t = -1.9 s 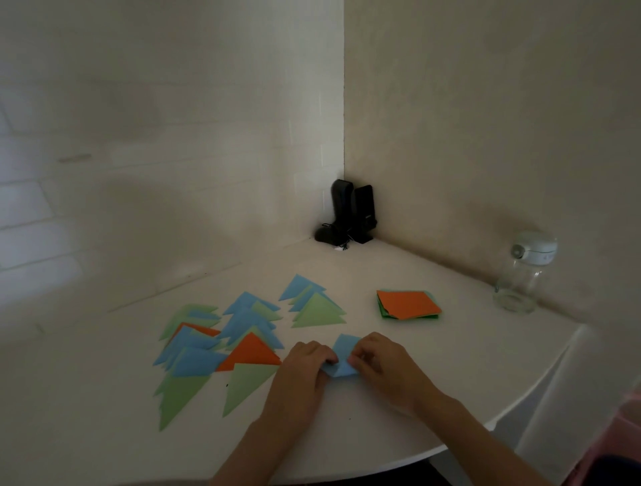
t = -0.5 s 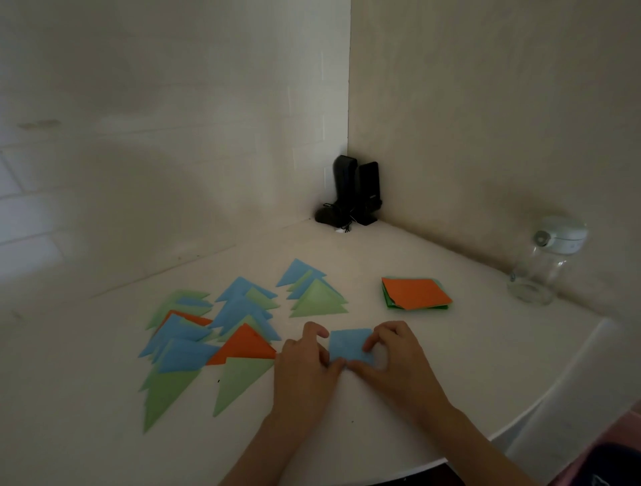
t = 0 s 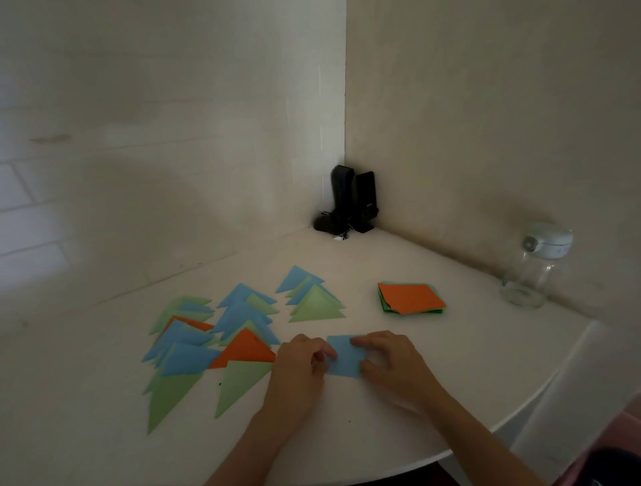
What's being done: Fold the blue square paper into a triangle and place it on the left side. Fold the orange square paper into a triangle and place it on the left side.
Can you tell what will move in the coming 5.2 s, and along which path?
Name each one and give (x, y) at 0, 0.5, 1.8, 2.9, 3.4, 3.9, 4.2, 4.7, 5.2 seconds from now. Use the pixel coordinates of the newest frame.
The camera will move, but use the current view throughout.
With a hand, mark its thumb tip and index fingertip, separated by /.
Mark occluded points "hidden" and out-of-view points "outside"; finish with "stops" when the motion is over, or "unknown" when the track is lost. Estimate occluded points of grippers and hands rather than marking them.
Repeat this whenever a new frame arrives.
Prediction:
blue paper sheet: (345, 357) (347, 364) (332, 356) (337, 359) (324, 323) (329, 317) (319, 318) stops
orange paper sheet: (411, 298) (411, 298) (411, 298) (411, 298) (406, 295) (406, 294) (395, 300) (354, 348) (354, 346)
left hand: (317, 361)/(337, 358) (341, 378)/(334, 379) (323, 360)/(317, 359) (326, 357)/(328, 346) (312, 319)/(314, 316) (319, 328)/(322, 320) (330, 357)/(334, 348) (334, 376)/(337, 368) (342, 368)/(334, 367)
right hand: (360, 363)/(352, 341) (361, 370)/(351, 357) (338, 359)/(358, 358) (350, 364)/(359, 356) (395, 317)/(403, 305) (400, 307)/(403, 307) (395, 308)/(397, 304) (347, 377)/(352, 378) (341, 368)/(354, 369)

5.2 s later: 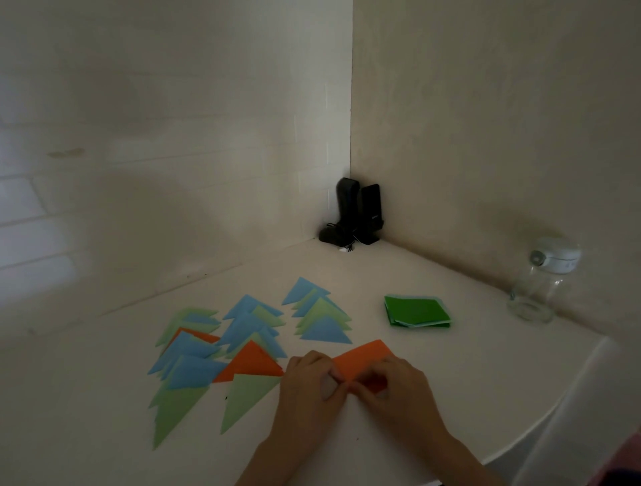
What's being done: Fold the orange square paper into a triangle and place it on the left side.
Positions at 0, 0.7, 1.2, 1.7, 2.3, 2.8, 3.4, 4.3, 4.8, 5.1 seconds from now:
orange paper sheet: (362, 361) (358, 367) (358, 366) (365, 373) (357, 374) (356, 373) (360, 376) (363, 379) (347, 383) (346, 376)
left hand: (349, 383)/(341, 382) (338, 384)/(334, 381) (338, 402)/(345, 371) (351, 392)/(350, 397) (353, 397)/(341, 391) (354, 383)/(333, 384) (338, 388)/(337, 382) (349, 410)/(353, 409) (330, 388)/(322, 394) (348, 383)/(321, 395)
right hand: (348, 383)/(361, 384) (367, 390)/(356, 376) (349, 375)/(358, 379) (369, 398)/(370, 394) (367, 397)/(372, 396) (363, 392)/(379, 396) (375, 395)/(370, 357) (376, 392)/(368, 386) (373, 391)/(371, 387) (354, 374)/(371, 382)

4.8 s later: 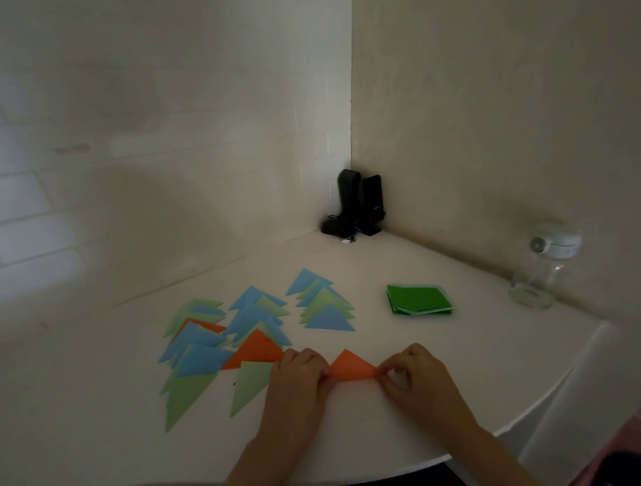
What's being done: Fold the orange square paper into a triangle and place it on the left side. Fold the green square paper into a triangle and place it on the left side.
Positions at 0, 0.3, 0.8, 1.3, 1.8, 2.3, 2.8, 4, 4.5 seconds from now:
orange paper sheet: (351, 368) (349, 361) (347, 365) (347, 367) (354, 365) (334, 330) (335, 322) stops
dark green paper sheet: (419, 299) (419, 299) (419, 299) (419, 299) (419, 299) (409, 297) (409, 296) (364, 354) (361, 354)
left hand: (335, 373)/(327, 379) (351, 368)/(325, 380) (336, 369)/(324, 369) (308, 378)/(320, 371) (341, 365)/(343, 345) (320, 331)/(323, 324) (322, 321)/(319, 309) (353, 375)/(347, 373) (346, 374)/(347, 363)
right hand: (377, 376)/(374, 372) (358, 360)/(374, 367) (359, 362)/(379, 359) (376, 370)/(382, 369) (377, 366)/(381, 365) (406, 314)/(413, 296) (410, 312)/(410, 314) (360, 377)/(371, 384) (348, 376)/(371, 369)

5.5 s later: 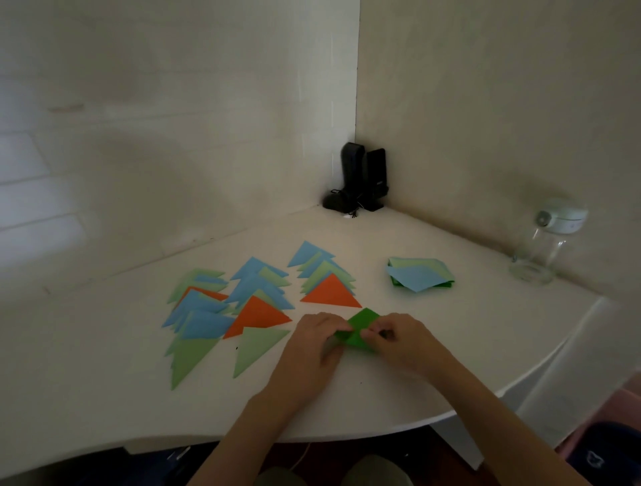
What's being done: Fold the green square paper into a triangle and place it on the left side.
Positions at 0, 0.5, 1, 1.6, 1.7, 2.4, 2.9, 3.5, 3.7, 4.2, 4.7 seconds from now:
dark green paper sheet: (360, 329) (360, 326) (358, 324) (359, 327) (359, 327) (366, 336) (347, 337) (345, 334) (346, 336) (345, 339) (351, 333)
left hand: (339, 343)/(348, 329) (353, 347)/(355, 343) (353, 335)/(339, 338) (341, 339)/(335, 336) (338, 341)/(340, 337) (374, 350)/(357, 348) (332, 348)/(330, 348) (347, 330)/(327, 337) (341, 331)/(327, 336) (315, 341)/(325, 337) (349, 335)/(344, 316)
right hand: (359, 330)/(365, 338) (366, 354)/(367, 347) (361, 340)/(376, 342) (373, 340)/(376, 325) (375, 340)/(374, 322) (373, 339)/(358, 336) (363, 346)/(363, 339) (349, 335)/(370, 338) (355, 339)/(373, 337) (366, 340)/(373, 337) (366, 335)/(377, 336)

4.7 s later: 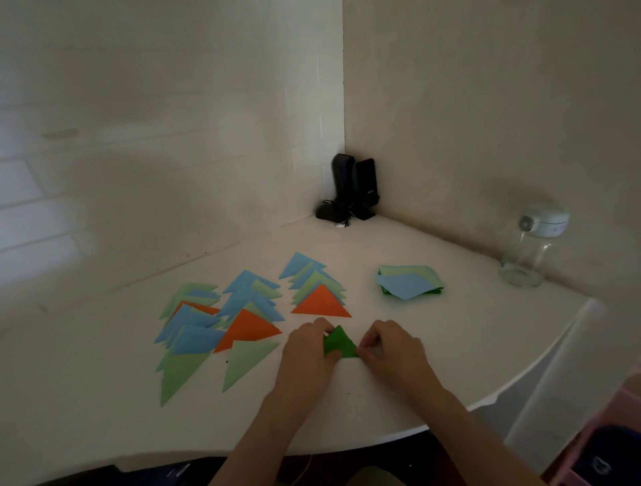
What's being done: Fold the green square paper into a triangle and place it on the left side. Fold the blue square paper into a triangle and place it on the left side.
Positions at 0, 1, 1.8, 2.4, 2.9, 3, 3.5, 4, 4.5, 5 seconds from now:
dark green paper sheet: (340, 343) (322, 306) stops
blue paper sheet: (407, 286) (406, 296) (353, 342) (349, 340) (346, 344) (346, 342) (346, 344) (350, 344) (351, 343) (353, 349)
left hand: (338, 345)/(333, 326) (310, 305)/(302, 287) (338, 359)/(333, 353) (339, 356)/(333, 351) (319, 354)/(331, 348) (315, 358)/(333, 344) (330, 357)/(334, 360) (345, 357)/(332, 358) (353, 354)/(335, 356) (332, 356)/(343, 347)
right hand: (355, 345)/(365, 345) (398, 303)/(401, 300) (355, 363)/(357, 367) (343, 360)/(360, 350) (344, 359)/(352, 352) (339, 354)/(345, 351) (350, 357)/(357, 349) (357, 360)/(365, 365) (353, 359)/(369, 358) (371, 360)/(358, 332)

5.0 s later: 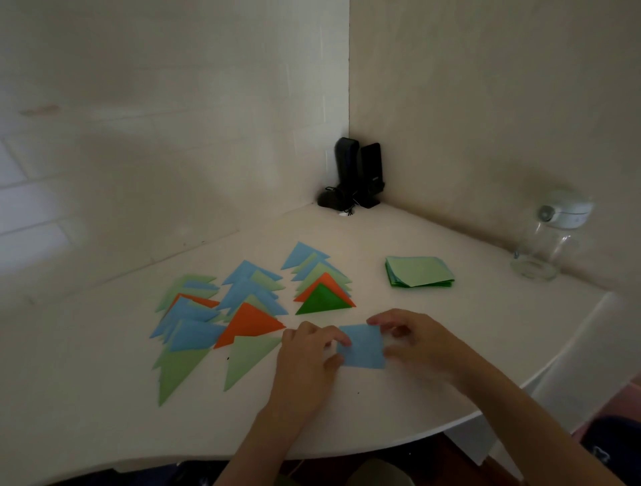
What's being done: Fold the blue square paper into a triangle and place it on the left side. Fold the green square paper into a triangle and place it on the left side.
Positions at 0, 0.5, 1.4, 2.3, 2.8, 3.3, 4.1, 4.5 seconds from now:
blue paper sheet: (362, 346) (355, 354) (344, 347) (345, 348) (348, 347) (327, 317) (330, 307) (322, 310)
light green paper sheet: (420, 271) (420, 271) (420, 271) (420, 271) (420, 271) (415, 267) (412, 261) (379, 329)
left hand: (339, 353)/(351, 344) (346, 370)/(352, 373) (331, 356)/(325, 355) (324, 351)/(320, 350) (346, 340)/(332, 319) (318, 314)/(314, 306) (323, 304)/(320, 297) (340, 352)/(344, 341)
right hand: (380, 357)/(367, 328) (369, 364)/(360, 358) (356, 349)/(360, 352) (365, 353)/(381, 341) (363, 354)/(375, 349) (411, 293)/(414, 282) (412, 271)/(414, 275) (386, 347)/(387, 350)

